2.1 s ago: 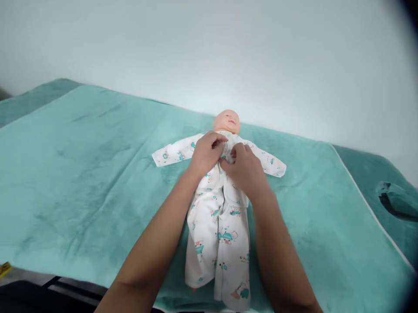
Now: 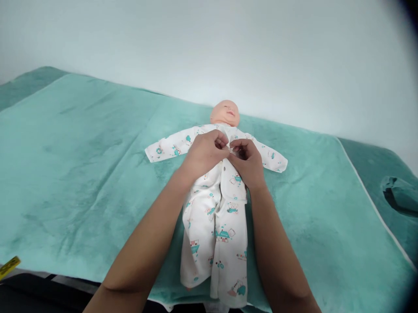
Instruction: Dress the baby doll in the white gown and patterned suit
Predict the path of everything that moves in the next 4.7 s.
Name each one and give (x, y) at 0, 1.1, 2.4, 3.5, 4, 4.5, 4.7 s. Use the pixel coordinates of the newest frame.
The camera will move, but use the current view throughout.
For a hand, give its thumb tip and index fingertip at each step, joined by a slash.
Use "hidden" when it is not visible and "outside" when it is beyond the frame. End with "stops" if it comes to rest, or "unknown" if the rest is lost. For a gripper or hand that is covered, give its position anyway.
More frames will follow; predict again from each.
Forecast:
left hand: (225, 149)/(228, 145) (225, 144)/(225, 141) (229, 167)/(228, 169) (231, 169)/(227, 166) (227, 170)/(228, 164) (218, 173)/(223, 166) (221, 171)/(221, 164)
right hand: (229, 153)/(232, 146) (232, 147)/(233, 146) (230, 162)/(231, 170) (231, 164)/(232, 173) (220, 174)/(230, 172) (220, 176)/(229, 172) (223, 169)/(231, 168)

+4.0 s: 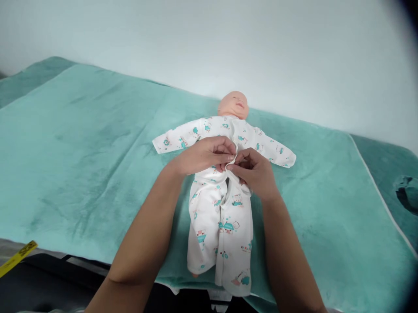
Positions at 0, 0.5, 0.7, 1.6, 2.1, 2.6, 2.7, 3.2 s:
left hand: (236, 161)/(236, 156) (226, 164)/(231, 158) (228, 163)/(229, 156) (172, 147)/(174, 139) (147, 131)/(147, 127) (167, 146)/(166, 143) (182, 167)/(182, 163) (210, 183)/(210, 171)
right hand: (228, 166)/(237, 164) (227, 168)/(237, 164) (231, 161)/(238, 161) (279, 160)/(283, 157) (297, 151)/(296, 154) (275, 170)/(273, 172) (260, 184)/(260, 184) (257, 197)/(251, 197)

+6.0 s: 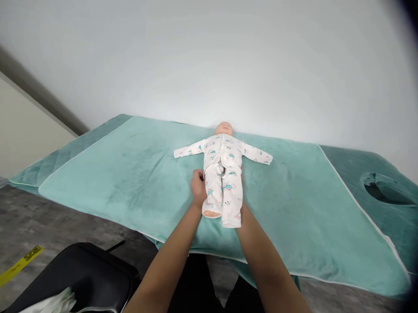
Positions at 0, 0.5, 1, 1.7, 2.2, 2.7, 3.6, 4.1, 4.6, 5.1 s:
patterned baby pants: (223, 192) (227, 197) (229, 198) (226, 201) (224, 202) (223, 201) (222, 198) (223, 207) stops
left hand: (206, 176)/(204, 176) (203, 175)/(203, 172) (215, 175)/(216, 166) (220, 221)/(219, 204) (210, 219)/(217, 211) (211, 223)/(219, 218) (212, 224)/(215, 213) (209, 236)/(218, 227) (200, 219)/(203, 209) (200, 180)/(201, 169)

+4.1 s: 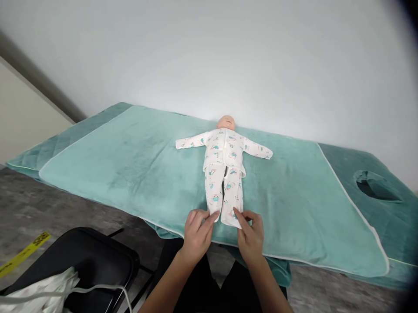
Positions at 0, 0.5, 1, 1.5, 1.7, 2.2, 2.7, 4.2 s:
left hand: (209, 220)/(219, 212) (201, 205)/(204, 196) (201, 170)/(202, 159) (194, 162)/(198, 163) (180, 146)/(175, 143) (177, 142)/(178, 139) (175, 142)/(176, 139) (137, 188)/(133, 171)
right hand: (241, 222)/(236, 211) (244, 217)/(241, 209) (244, 177)/(245, 171) (246, 173)/(245, 178) (268, 161)/(270, 163) (271, 152)/(272, 154) (272, 150)/(272, 150) (307, 214)/(306, 197)

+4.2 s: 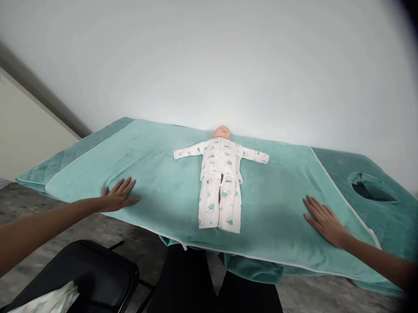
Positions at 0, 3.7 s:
left hand: (138, 199)/(135, 182) (209, 169)/(212, 165)

